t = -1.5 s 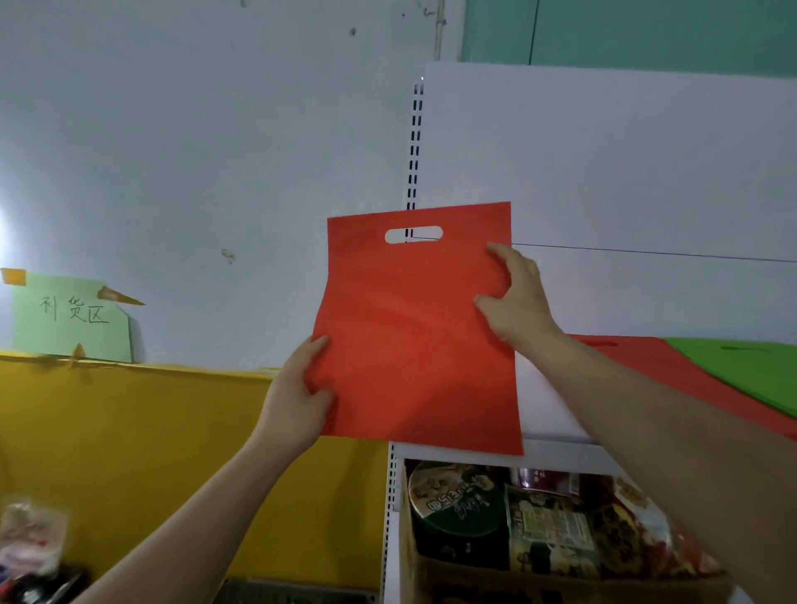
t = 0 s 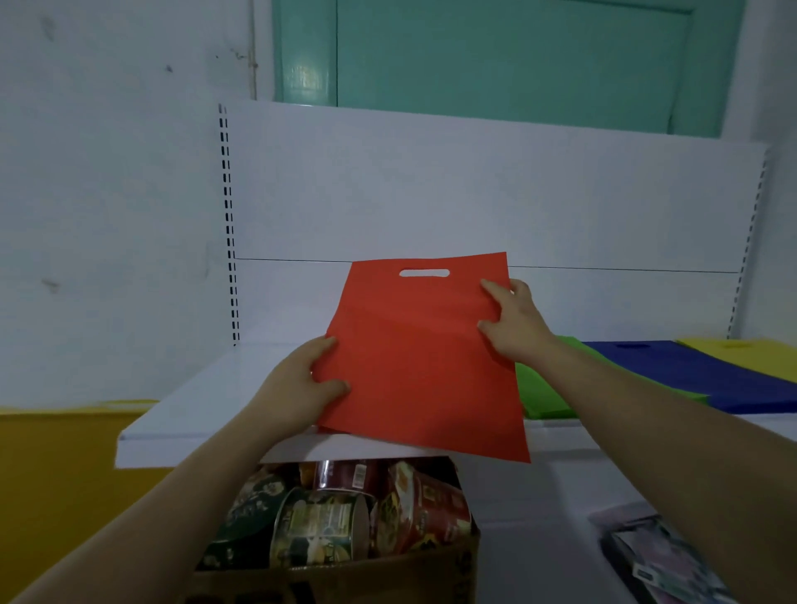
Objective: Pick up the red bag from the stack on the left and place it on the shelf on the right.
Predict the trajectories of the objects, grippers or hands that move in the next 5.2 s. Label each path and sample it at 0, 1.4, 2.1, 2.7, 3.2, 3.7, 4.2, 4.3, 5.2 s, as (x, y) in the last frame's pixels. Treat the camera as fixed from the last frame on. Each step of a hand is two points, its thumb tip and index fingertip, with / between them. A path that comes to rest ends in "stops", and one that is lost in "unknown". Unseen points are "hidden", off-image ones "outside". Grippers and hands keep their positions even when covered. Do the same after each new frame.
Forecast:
red bag with cut-out handle: (423, 351) (415, 376) (404, 382) (345, 386) (334, 386) (318, 379) (302, 380) stops
stack of red bags: hidden (416, 387) (402, 395) (345, 399) (337, 396) (320, 390) (305, 393) stops
left hand: (346, 378)/(333, 329) (389, 418)/(365, 377) (387, 414)/(362, 380) (286, 421)/(286, 387) (263, 427)/(267, 376) (248, 419)/(254, 378) (241, 419)/(235, 376) (239, 422)/(234, 378) (238, 413)/(229, 381)
right hand: (480, 319)/(486, 275) (424, 347)/(439, 335) (411, 350)/(425, 340) (368, 353)/(390, 342) (371, 348)/(399, 341) (359, 346)/(380, 338) (329, 339)/(357, 334) (327, 343)/(354, 341) (329, 343)/(349, 343)

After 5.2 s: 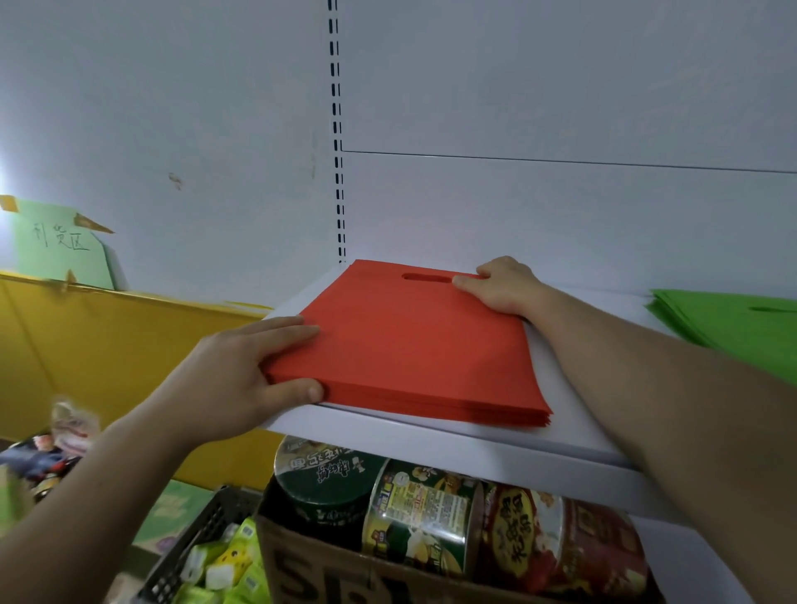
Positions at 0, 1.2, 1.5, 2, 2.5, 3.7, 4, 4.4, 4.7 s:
red bag with cut-out handle: (413, 330) (414, 332) (415, 330) (415, 331) (411, 330) (406, 330) (406, 331) (417, 341) (390, 332)
stack of red bags: (413, 341) (414, 343) (415, 342) (415, 342) (411, 342) (406, 342) (404, 341) (414, 352) (387, 342)
left hand: (322, 388)/(321, 321) (326, 403)/(324, 327) (327, 398)/(320, 325) (327, 393)/(313, 334) (301, 389)/(309, 333) (305, 286)/(305, 282) (355, 275)/(349, 254) (387, 281)/(383, 262) (391, 281)/(386, 259)
right hand: (452, 278)/(478, 278) (450, 283)/(474, 276) (451, 281)/(477, 275) (451, 281)/(473, 279) (450, 280)/(468, 270) (444, 278)/(467, 265) (441, 281)/(469, 266) (394, 315)/(437, 297) (386, 394)/(441, 336)

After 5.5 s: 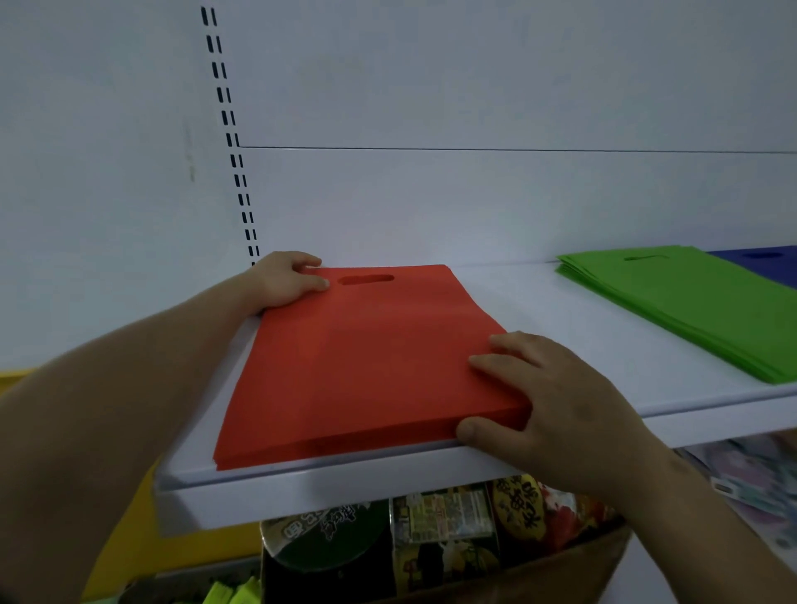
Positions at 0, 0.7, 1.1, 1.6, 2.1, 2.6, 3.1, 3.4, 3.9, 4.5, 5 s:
red bag with cut-out handle: (369, 349) (366, 351) (366, 349) (381, 341) (381, 341) (386, 340) (386, 338) (387, 339) (382, 332) (356, 331) (356, 331)
stack of red bags: (369, 361) (366, 363) (366, 361) (382, 353) (382, 353) (388, 353) (388, 350) (389, 351) (383, 344) (356, 343) (356, 343)
left hand: (328, 281)/(322, 261) (339, 281)/(333, 268) (334, 278)/(332, 267) (325, 319)/(312, 290) (343, 396)/(315, 331) (336, 482)/(325, 360) (337, 466)/(318, 363) (338, 472)/(320, 358) (363, 450)/(308, 340) (612, 380)/(568, 299) outside/(786, 315)
right hand: (469, 430)/(459, 348) (449, 412)/(460, 360) (448, 405)/(467, 371) (438, 313)/(442, 285) (415, 285)/(438, 270) (408, 288)/(432, 269) (392, 284)/(416, 268) (401, 274)/(427, 253) (431, 289)/(445, 267) (679, 288)/(687, 257) outside

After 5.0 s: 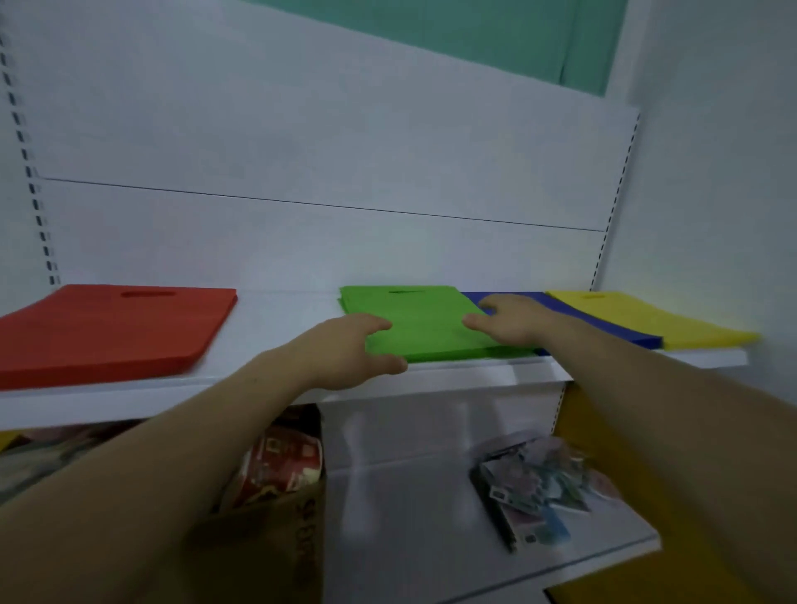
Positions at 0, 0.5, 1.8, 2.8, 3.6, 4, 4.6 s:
stack of green bags: (423, 321) (432, 323) (408, 339) (377, 339) (353, 343) (346, 343) (343, 343)
left hand: (407, 362)/(391, 316) (420, 358)/(403, 327) (420, 352)/(379, 329) (393, 366)/(345, 329) (357, 355)/(325, 321) (342, 372)/(300, 330) (334, 358)/(291, 337)
right hand: (461, 317)/(480, 300) (462, 305)/(474, 291) (405, 299)/(414, 287) (385, 294)/(402, 279) (367, 298)/(384, 295) (365, 298)/(385, 289) (360, 298)/(382, 295)

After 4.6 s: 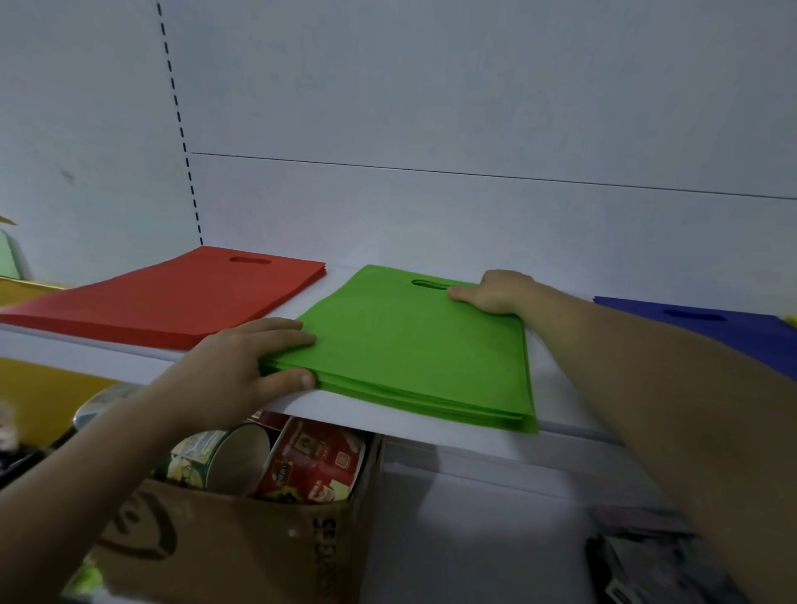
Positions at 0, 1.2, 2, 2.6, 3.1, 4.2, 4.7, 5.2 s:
stack of green bags: (416, 341) (406, 336) (398, 336) (394, 337) (395, 335) (402, 335) (399, 332) (382, 329)
left hand: (311, 377)/(318, 329) (305, 375)/(314, 321) (307, 385)/(310, 322) (308, 382)/(306, 323) (306, 372)/(307, 320) (313, 387)/(335, 326) (303, 369)/(332, 315) (343, 314)/(345, 280)
right hand: (446, 289)/(486, 288) (438, 285)/(474, 281) (422, 282)/(465, 281) (425, 283)/(463, 281) (435, 280)/(469, 277) (423, 287)/(456, 275) (424, 279)/(459, 260) (392, 336)/(429, 309)

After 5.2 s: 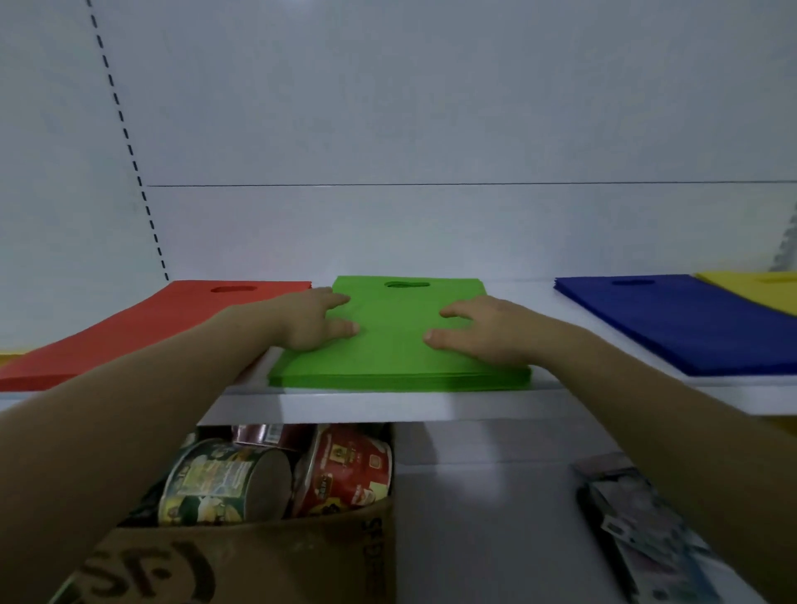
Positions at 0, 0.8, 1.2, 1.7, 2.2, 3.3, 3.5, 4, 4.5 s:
stack of green bags: (403, 333) (396, 338) (389, 338) (389, 340) (384, 342) (385, 342) (385, 337) (401, 332) (401, 332)
left hand: (359, 326)/(347, 295) (367, 297)/(354, 278) (376, 291)/(364, 272) (386, 289)/(373, 281) (383, 286)/(368, 277) (381, 279)/(378, 279) (380, 277)/(370, 265) (363, 309)/(346, 289) (376, 329)/(353, 298)
right hand: (421, 336)/(437, 309) (435, 398)/(434, 330) (444, 387)/(439, 337) (432, 379)/(455, 358) (437, 372)/(445, 344) (440, 368)/(452, 359) (455, 375)/(442, 324) (422, 285)/(442, 269) (417, 286)/(442, 269)

